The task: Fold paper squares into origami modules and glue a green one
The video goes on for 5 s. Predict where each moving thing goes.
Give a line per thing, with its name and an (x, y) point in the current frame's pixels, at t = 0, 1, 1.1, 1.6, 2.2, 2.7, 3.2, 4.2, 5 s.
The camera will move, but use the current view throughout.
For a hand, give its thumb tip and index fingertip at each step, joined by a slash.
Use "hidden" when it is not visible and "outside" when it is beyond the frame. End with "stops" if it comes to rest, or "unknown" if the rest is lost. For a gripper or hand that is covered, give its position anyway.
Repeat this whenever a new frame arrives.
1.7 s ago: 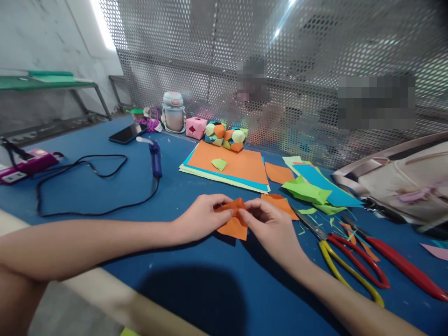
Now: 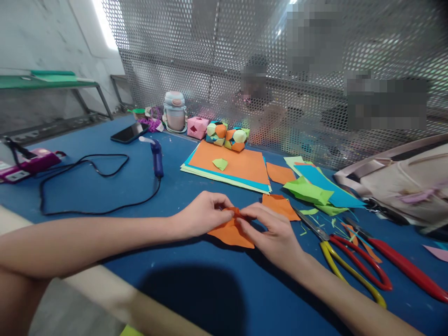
left hand: (234, 215)/(235, 219) (237, 218)/(238, 218) (236, 219)/(238, 218) (231, 217)/(235, 216) (232, 218)/(237, 217) (230, 214)/(234, 220) (235, 214)/(235, 224) (232, 217)/(243, 215) (233, 215)/(238, 221)
right hand: (242, 219)/(235, 218) (244, 226)/(230, 225) (245, 226)/(230, 225) (244, 226)/(227, 221) (243, 219)/(237, 208) (245, 219)/(238, 208) (244, 218)/(239, 206) (243, 213)/(243, 209) (243, 214)/(242, 216)

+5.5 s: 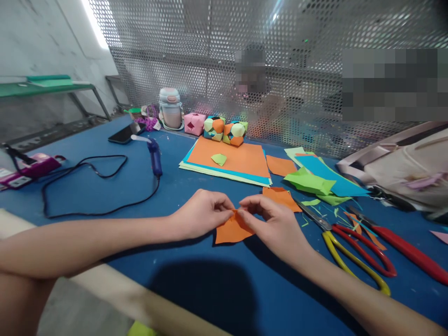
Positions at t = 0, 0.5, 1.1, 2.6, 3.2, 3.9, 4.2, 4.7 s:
orange origami paper square: (233, 228) (236, 222) (236, 219) (235, 230) (237, 215) (235, 233) (237, 235) (240, 239)
left hand: (233, 213)/(234, 218) (231, 213)/(232, 216) (232, 205)/(231, 218) (232, 215)/(232, 221) (229, 212)/(227, 206) (234, 226)/(226, 223) (233, 227)/(229, 223) (237, 228)/(233, 227)
right hand: (239, 212)/(239, 210) (241, 208)/(240, 206) (241, 208)/(242, 207) (242, 214)/(236, 218) (240, 211)/(233, 210) (247, 227)/(230, 224) (250, 232)/(231, 230) (245, 225)/(238, 226)

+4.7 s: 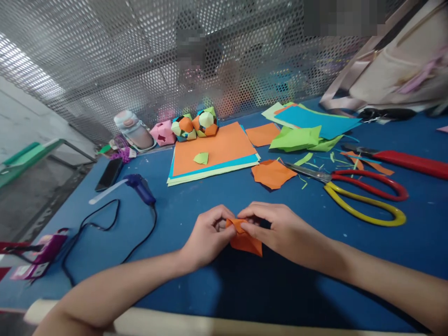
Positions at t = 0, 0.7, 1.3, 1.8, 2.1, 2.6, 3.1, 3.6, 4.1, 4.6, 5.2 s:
orange origami paper square: (244, 237) (245, 234) (246, 230) (247, 234) (249, 233) (248, 225) (251, 233) (252, 232) (238, 207) (238, 221) (242, 230)
left hand: (238, 227)/(234, 228) (239, 229)/(233, 224) (239, 219)/(238, 223) (239, 222)/(242, 225) (237, 220)/(240, 224) (245, 225)/(235, 233) (245, 225)/(237, 232) (247, 226)/(235, 233) (237, 212)/(228, 220) (245, 217)/(241, 218) (247, 223)/(239, 223)
right hand: (243, 223)/(237, 225) (245, 220)/(239, 227) (248, 217)/(242, 226) (248, 219)/(242, 227) (246, 221)/(240, 223) (247, 223)/(242, 225) (247, 221)/(240, 230) (250, 221)/(241, 223) (241, 217)/(240, 205) (246, 218)/(243, 214) (249, 218)/(240, 221)

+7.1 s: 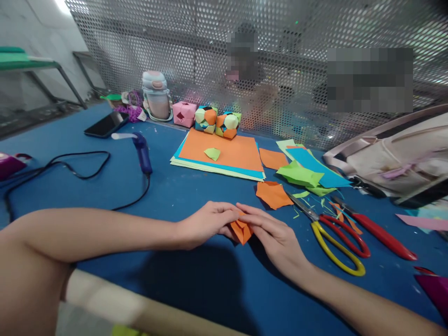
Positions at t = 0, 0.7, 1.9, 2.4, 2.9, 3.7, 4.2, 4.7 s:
orange origami paper square: (241, 229) (242, 226) (241, 226) (245, 227) (242, 226) (240, 216) (238, 215) (236, 214)
left hand: (245, 214)/(249, 223) (244, 221)/(249, 218) (242, 215)/(247, 220) (244, 220)/(245, 213) (240, 213)/(238, 220) (238, 210)/(234, 211) (236, 211)/(238, 211) (234, 210)/(234, 209)
right hand: (251, 224)/(236, 219) (249, 218)/(249, 221) (248, 221)/(246, 221) (248, 221)/(248, 226) (248, 219)/(248, 224) (251, 213)/(248, 213) (245, 214)/(252, 225) (242, 212)/(249, 222)

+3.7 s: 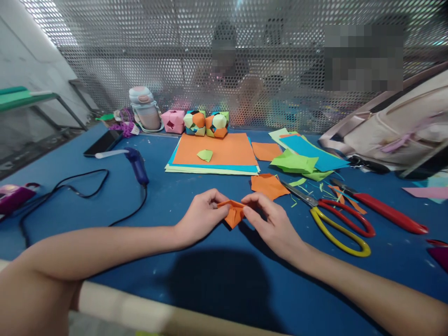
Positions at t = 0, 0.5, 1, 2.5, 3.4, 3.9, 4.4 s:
left hand: (231, 207)/(227, 209) (230, 208)/(232, 208) (228, 208)/(228, 207) (231, 216)/(231, 206) (233, 218)/(234, 203) (229, 209)/(228, 197) (233, 208)/(236, 205)
right hand: (242, 208)/(241, 209) (238, 211)/(246, 220) (236, 209)/(243, 218) (237, 210)/(233, 210) (236, 215)/(230, 210) (238, 208)/(235, 200) (241, 203)/(238, 209)

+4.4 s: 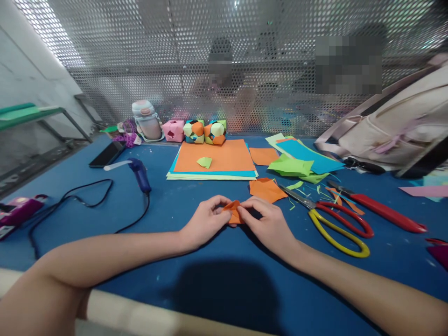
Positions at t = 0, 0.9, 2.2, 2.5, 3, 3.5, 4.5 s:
orange origami paper square: (233, 213) (232, 215) (233, 217) (234, 218) (235, 221) (235, 220) (236, 226)
left hand: (233, 213)/(235, 210) (232, 207)/(238, 210) (232, 207)/(233, 211) (232, 206)/(232, 210) (234, 209)/(234, 213) (233, 210)/(237, 216) (236, 214)/(238, 223)

